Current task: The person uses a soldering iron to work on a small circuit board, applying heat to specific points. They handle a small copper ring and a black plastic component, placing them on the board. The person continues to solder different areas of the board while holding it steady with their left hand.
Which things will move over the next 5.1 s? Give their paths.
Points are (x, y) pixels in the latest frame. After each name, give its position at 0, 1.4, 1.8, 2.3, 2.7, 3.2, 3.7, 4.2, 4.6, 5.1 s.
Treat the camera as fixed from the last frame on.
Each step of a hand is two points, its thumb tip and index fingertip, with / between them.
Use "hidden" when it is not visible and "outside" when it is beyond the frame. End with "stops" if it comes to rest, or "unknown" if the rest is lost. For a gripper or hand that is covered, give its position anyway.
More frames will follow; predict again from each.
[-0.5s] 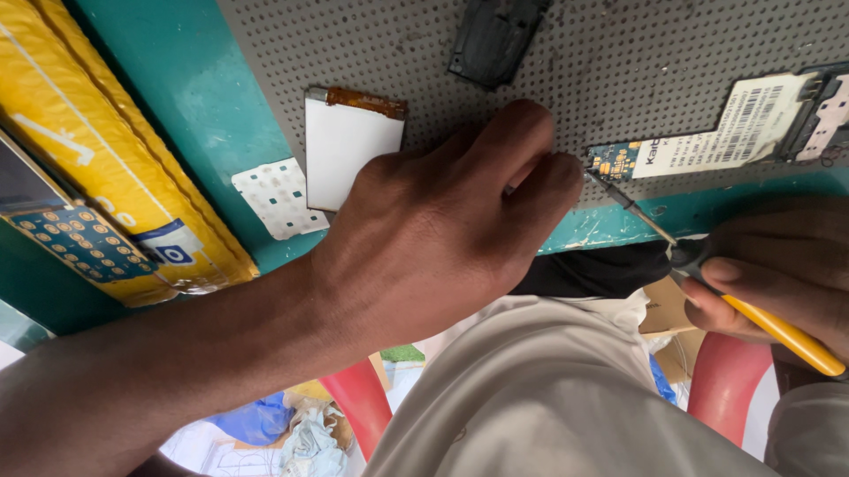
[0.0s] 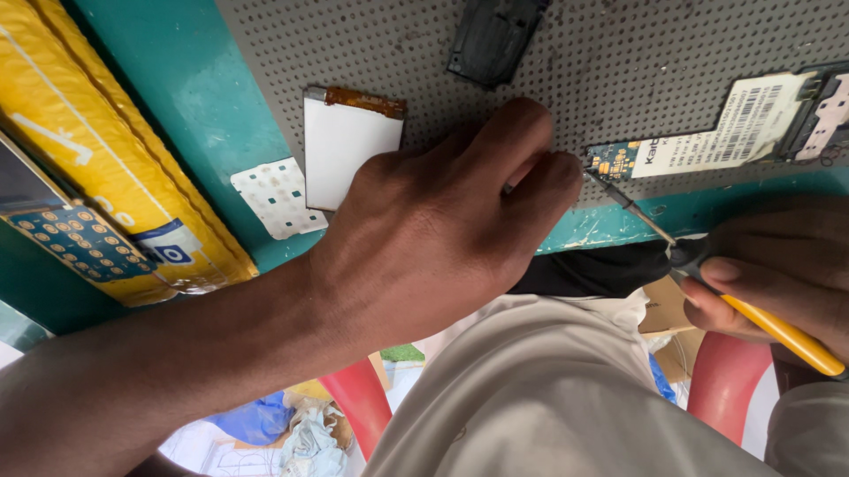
left hand: (532, 189)/(530, 177) (534, 190)/(529, 175) (531, 184)/(524, 179) (534, 183)/(522, 180) (532, 182)/(517, 185) (532, 186)/(520, 182) (537, 181)/(513, 189) (532, 178)/(510, 190) stops

